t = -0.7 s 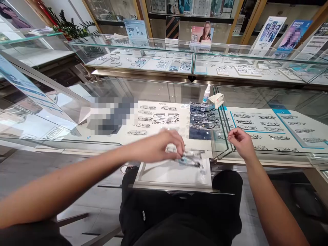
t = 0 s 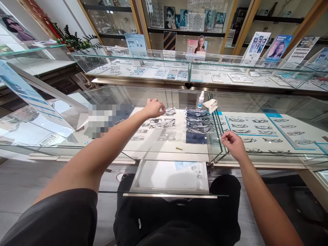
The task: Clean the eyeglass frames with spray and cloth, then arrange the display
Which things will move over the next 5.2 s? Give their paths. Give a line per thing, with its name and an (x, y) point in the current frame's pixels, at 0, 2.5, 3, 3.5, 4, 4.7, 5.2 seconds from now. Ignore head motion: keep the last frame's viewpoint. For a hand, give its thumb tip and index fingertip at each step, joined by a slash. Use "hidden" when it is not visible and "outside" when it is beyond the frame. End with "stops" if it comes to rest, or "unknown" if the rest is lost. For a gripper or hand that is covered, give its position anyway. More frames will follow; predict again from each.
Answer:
white display case drawer: (172, 177) (172, 177) (172, 177) (172, 177) (172, 177) (175, 175) (170, 169)
thin metal-rimmed eyeglasses: hidden hidden (190, 176) (166, 107) stops
right hand: (221, 140)/(223, 140) (223, 137)/(225, 138) (223, 138)/(225, 137) (222, 138)/(223, 138) (223, 137)/(224, 136) (226, 135)/(227, 135) (227, 136)/(227, 135)

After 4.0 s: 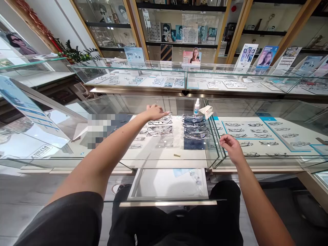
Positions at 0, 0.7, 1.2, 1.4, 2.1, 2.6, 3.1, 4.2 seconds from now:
white display case drawer: (170, 184) (173, 184) (169, 178) (168, 176) (173, 171) stops
clear-lens eyeglasses with tag: (196, 135) (196, 135) (196, 135) (196, 135) (196, 135) (196, 135) (197, 135) (193, 113)
left hand: (171, 113)/(163, 116) (156, 217)/(173, 172) (164, 183)/(151, 158) (165, 174)/(150, 156) (177, 171)/(166, 167) (181, 169)/(166, 165) (178, 179)/(167, 164) (173, 119)/(171, 122)
right hand: (220, 142)/(220, 142) (222, 140)/(224, 140) (223, 141)/(224, 140) (223, 142)/(224, 141) (222, 141)/(223, 139) (217, 142)/(219, 141) (206, 138)/(204, 137) (197, 111)/(194, 113)

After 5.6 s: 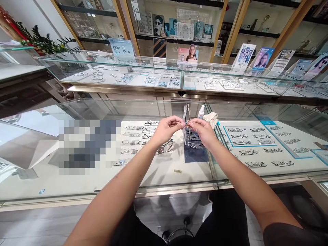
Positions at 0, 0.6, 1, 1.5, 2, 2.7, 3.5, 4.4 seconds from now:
clear-lens eyeglasses with tag: (187, 120) (190, 125) (190, 121) (189, 121) (203, 111) (234, 96) (226, 101) (194, 116)
small white spray bottle: (201, 112) (201, 112) (201, 112) (201, 112) (201, 112) (201, 112) (199, 109) (164, 120)
left hand: (187, 124)/(183, 125) (168, 115)/(169, 114) (176, 119)/(176, 115) (181, 119)/(173, 118) (173, 117)/(163, 117) (189, 122)/(183, 120) (203, 114)/(200, 109) (155, 100)/(167, 128)
right hand: (189, 123)/(189, 125) (191, 126)/(193, 128) (191, 123)/(192, 125) (192, 124)/(193, 126) (201, 116)/(201, 116) (233, 99)/(230, 101) (229, 102)/(226, 104) (193, 123)/(195, 125)

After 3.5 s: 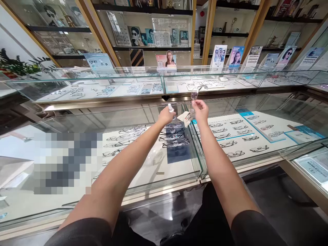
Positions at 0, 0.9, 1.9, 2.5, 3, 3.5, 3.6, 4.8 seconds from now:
clear-lens eyeglasses with tag: (194, 100) (153, 119) (150, 119) (159, 112) (175, 104) (185, 100) (187, 100) (198, 96)
small white spray bottle: (171, 111) (124, 126) (142, 130) (124, 117) hidden hidden hidden (85, 129)
left hand: (176, 114)/(172, 111) (108, 109)/(127, 133) (140, 121)/(144, 136) (124, 113)/(128, 122) unknown
right hand: (192, 100)/(193, 103) (153, 125)/(158, 126) (150, 124)/(156, 127) (160, 116)/(164, 119) (176, 108)/(179, 109) (186, 103)/(188, 104) (188, 102)/(189, 104) (196, 98)/(198, 98)

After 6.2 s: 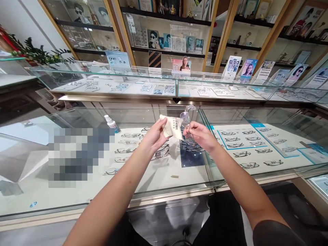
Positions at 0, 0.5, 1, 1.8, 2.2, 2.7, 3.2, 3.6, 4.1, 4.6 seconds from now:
clear-lens eyeglasses with tag: (186, 122) (178, 127) (178, 126) (214, 120) stops
cream printed cleaning cloth: (172, 126) (170, 126) (170, 126) (174, 133) (176, 136) (176, 138) (178, 138) (182, 140) (184, 140) (182, 136)
left hand: (169, 118)/(170, 119) (168, 116)/(169, 119) (174, 125)/(170, 118) (175, 125)/(175, 123) (182, 130)/(180, 129) (182, 126)/(177, 137) (184, 128)/(181, 136) (182, 130)/(178, 141) (187, 135)/(186, 142) (187, 136)/(182, 135)
right hand: (189, 129)/(190, 132) (185, 133)/(187, 135) (186, 131)/(188, 134) (214, 127)/(214, 129) (209, 122)/(209, 122) (181, 134)/(181, 131) (183, 132)/(184, 134) (185, 131)/(187, 133) (185, 131)/(185, 131) (191, 124)/(193, 126)

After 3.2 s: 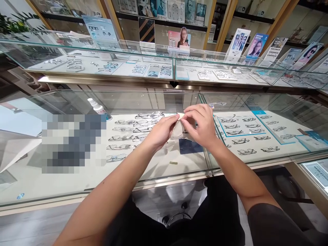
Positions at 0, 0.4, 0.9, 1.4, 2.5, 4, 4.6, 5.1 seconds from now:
cream printed cleaning cloth: (177, 127) (182, 129) (185, 129) (182, 124) (190, 120) (192, 120) (190, 135) (177, 120)
left hand: (184, 114)/(180, 124) (181, 117)/(176, 129) (188, 123)/(186, 131) (188, 123)/(182, 123) (182, 120)/(177, 124) (182, 117)/(181, 114) (192, 130)/(194, 132) (173, 114)/(175, 113)
right hand: (183, 119)/(184, 121) (185, 118)/(187, 121) (184, 118)/(184, 118) (193, 110)/(194, 112) (202, 104)/(202, 106) (202, 104)/(203, 107) (188, 118)/(191, 119) (219, 107)/(220, 112)

